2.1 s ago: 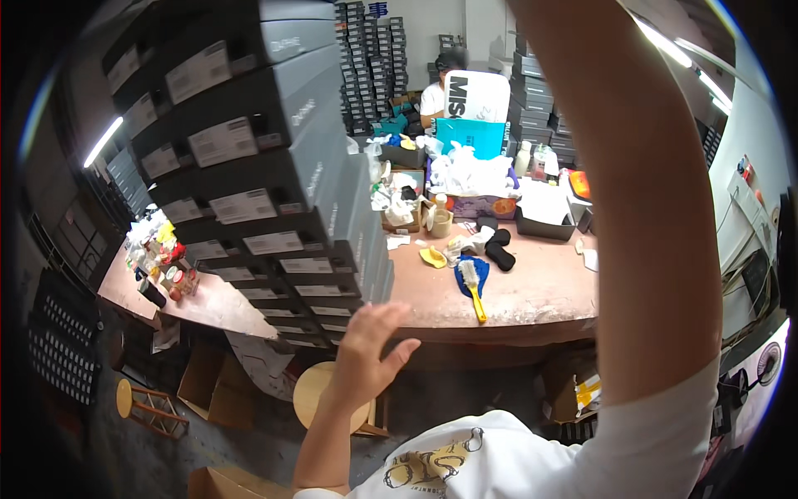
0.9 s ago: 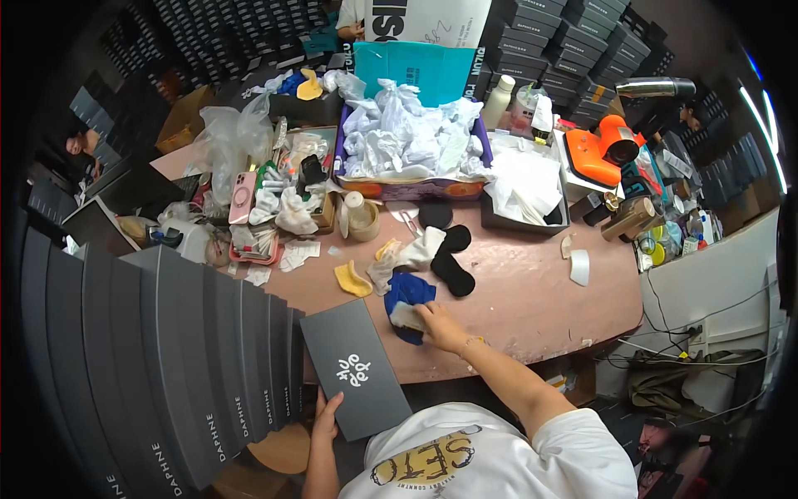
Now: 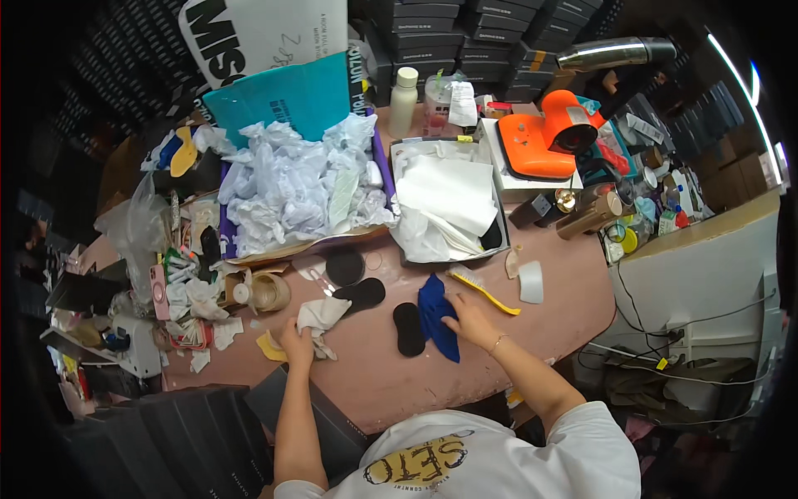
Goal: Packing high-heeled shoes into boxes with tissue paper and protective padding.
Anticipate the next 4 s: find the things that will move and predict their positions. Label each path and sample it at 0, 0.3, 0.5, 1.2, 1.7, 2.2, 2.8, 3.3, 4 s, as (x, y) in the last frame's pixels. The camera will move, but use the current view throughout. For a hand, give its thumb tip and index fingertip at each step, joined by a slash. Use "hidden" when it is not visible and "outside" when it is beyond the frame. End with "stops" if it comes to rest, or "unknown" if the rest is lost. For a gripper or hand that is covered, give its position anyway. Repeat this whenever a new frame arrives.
blue cloth: (436, 314) (430, 316) (425, 352) (430, 358) (443, 364) (472, 346) (524, 237) (519, 241) (519, 241)
black peanut-shaped sponge: (408, 329) (408, 329) (408, 329) (408, 329) (408, 329) (408, 329) (408, 329) (407, 327) (428, 298)
off-white rag: (320, 321) (318, 323) (318, 323) (318, 323) (318, 323) (318, 323) (318, 323) (318, 323) (325, 336)
dark rectangular bottle: (530, 211) (530, 211) (530, 211) (529, 206) (580, 246) (601, 235) stops
left hand: (306, 329)/(299, 319) (360, 341)/(347, 314) (405, 326)/(419, 317) (416, 342)/(427, 336) (439, 353)/(439, 346) (469, 342)/(461, 322) (456, 368)/(446, 346) (299, 437)/(267, 440) (319, 433)/(292, 426)
right hand: (450, 319)/(448, 289) (437, 329)/(432, 312) (431, 343)/(423, 322) (520, 216)/(538, 194) (578, 245)/(594, 237) (558, 267)/(568, 252) (528, 230)/(523, 224) (410, 347)/(409, 314) (328, 343)/(326, 329)

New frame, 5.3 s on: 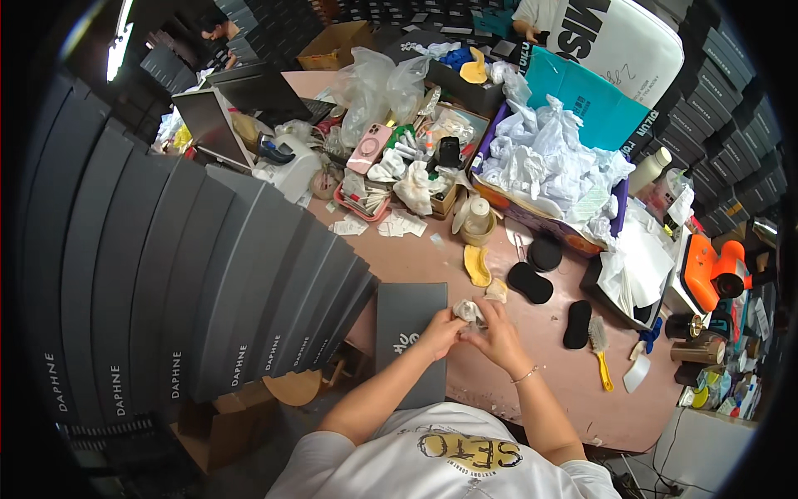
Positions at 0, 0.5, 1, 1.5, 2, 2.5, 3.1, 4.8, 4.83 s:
grey shoebox lid: (409, 334) (409, 334) (409, 334) (438, 348) (478, 367) (417, 315) (406, 302) (452, 376) (452, 376)
grey shoebox base: (410, 339) (410, 339) (410, 339) (437, 352) (497, 366) stops
yellow-handled brush: (600, 353) (600, 353) (600, 353) (600, 353) (600, 353) (601, 349) (631, 300) (634, 294) (634, 294)
off-white rag: (469, 314) (417, 175) (422, 185) stops
white fabric shoe bag: hidden hidden hidden hidden hidden (475, 366) (475, 366) (479, 347) (478, 347)
left hand: (466, 314)/(471, 304) (427, 187)/(430, 176) (435, 201)/(443, 181) (413, 348)/(402, 330) (436, 343)/(430, 318) (413, 344)/(406, 312) (377, 317)/(371, 297) (460, 387)/(473, 367) (460, 387)/(472, 368)
right hand: (473, 329)/(480, 300) (482, 363)/(486, 340) (477, 297)/(482, 277) (461, 378)/(461, 373) (484, 391)/(491, 385) (594, 370)/(611, 361) (620, 332)/(633, 319) (477, 355)/(491, 333) (477, 355)/(490, 333)

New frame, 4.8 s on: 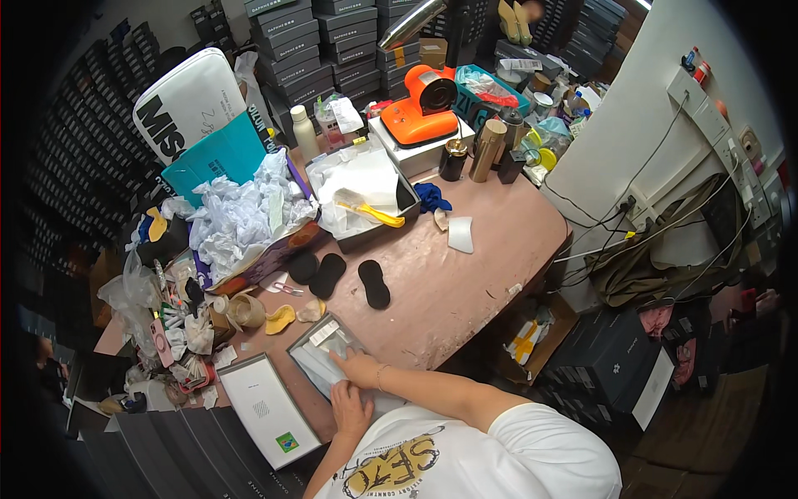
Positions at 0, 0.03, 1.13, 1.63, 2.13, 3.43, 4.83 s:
black slingback high heel: hidden hidden hidden hidden hidden (351, 377) (354, 408)
white fabric shoe bag: (334, 371) (334, 371) (334, 375) (330, 427) (325, 387) (254, 391) (211, 418)
crumpled white tissue wad: hidden hidden hidden hidden hidden (341, 369) (350, 399)
left hand: (371, 401)/(355, 383) (371, 402)/(355, 384) (315, 400)/(333, 384) unknown
right hand: (349, 374)/(337, 352) (349, 374)/(336, 352) (346, 385)/(344, 387) (351, 447)/(364, 443) (344, 344)/(343, 345) (355, 379)/(343, 374) (338, 386)/(332, 372)

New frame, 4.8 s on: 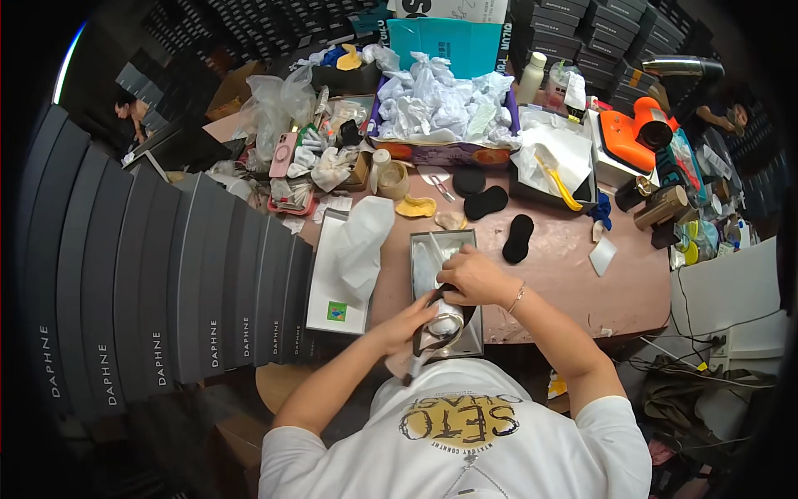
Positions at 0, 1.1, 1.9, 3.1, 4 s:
black slingback high heel: (439, 324) (411, 299) (416, 300) (390, 290) (404, 326)
crumpled white tissue wad: (445, 314) (432, 255) stops
left hand: (434, 302)/(437, 295) (421, 333)/(418, 308) (397, 268)/(426, 281) (368, 234)/(384, 233) (368, 375)/(369, 337)
right hand: (445, 296)/(447, 281) (398, 319)/(404, 303) (399, 304)/(412, 297) (400, 347)/(395, 312) (398, 365)/(372, 310)

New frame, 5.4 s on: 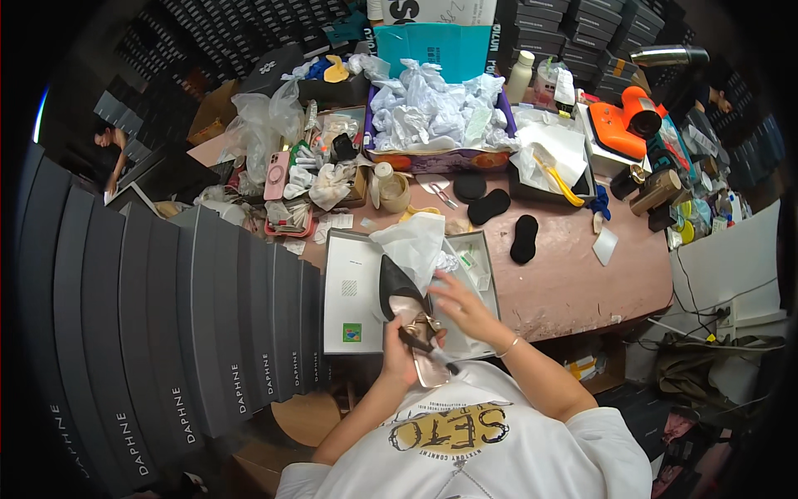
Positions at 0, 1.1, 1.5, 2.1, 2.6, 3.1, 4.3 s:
black slingback high heel: (409, 312) (416, 316) (419, 312) (374, 266) stops
white fabric shoe bag: (463, 331) (463, 331) (463, 331) (434, 314) (414, 286) (403, 286) (436, 280)
crumpled white tissue wad: (446, 262) (423, 317) (425, 301) (380, 264) stops
left hand: (397, 316)/(422, 312) (430, 341)/(436, 322) (443, 340)/(445, 326) (434, 296)/(410, 273) (373, 330)/(385, 290) (357, 275)/(387, 269) (401, 305)/(426, 297)
right hand: (439, 306)/(430, 293) (442, 327)/(424, 314) (424, 303)/(426, 261) (454, 326)/(458, 308) (446, 325)/(440, 304) (426, 351)/(410, 311) (464, 297)/(465, 278)

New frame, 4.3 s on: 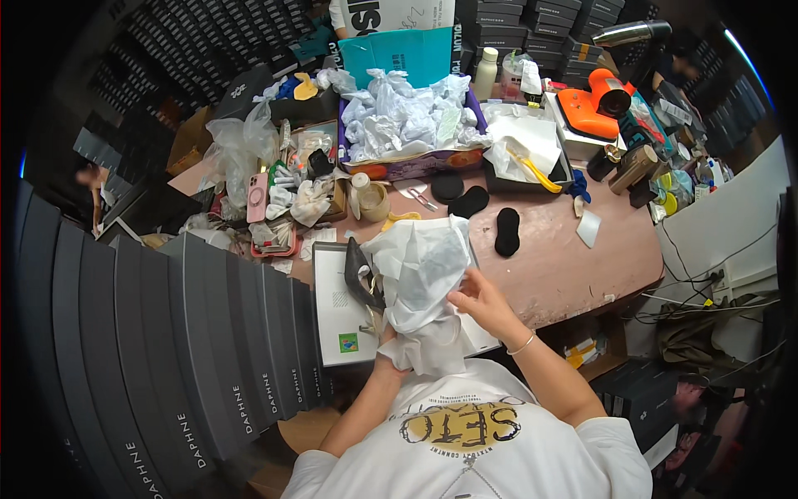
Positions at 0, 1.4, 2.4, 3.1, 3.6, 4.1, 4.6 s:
black slingback high heel: hidden (544, 240) (393, 305) (400, 349) (402, 314) (401, 328) (401, 336)
white fabric shoe bag: (418, 281) (454, 285) stops
crumpled white tissue wad: hidden (538, 240) (459, 263) stops
left hand: (391, 312)/(415, 301) (464, 315)/(456, 316) (374, 313)/(396, 300) (380, 360)/(372, 334) (363, 270)/(379, 273) (378, 276)/(394, 287) (367, 282)/(383, 289)
right hand: (450, 296)/(450, 277) (584, 236)/(578, 233) (421, 287)/(418, 269) (407, 354)/(373, 305) (419, 367)/(398, 321) (396, 318)/(400, 312) (418, 338)/(401, 328)

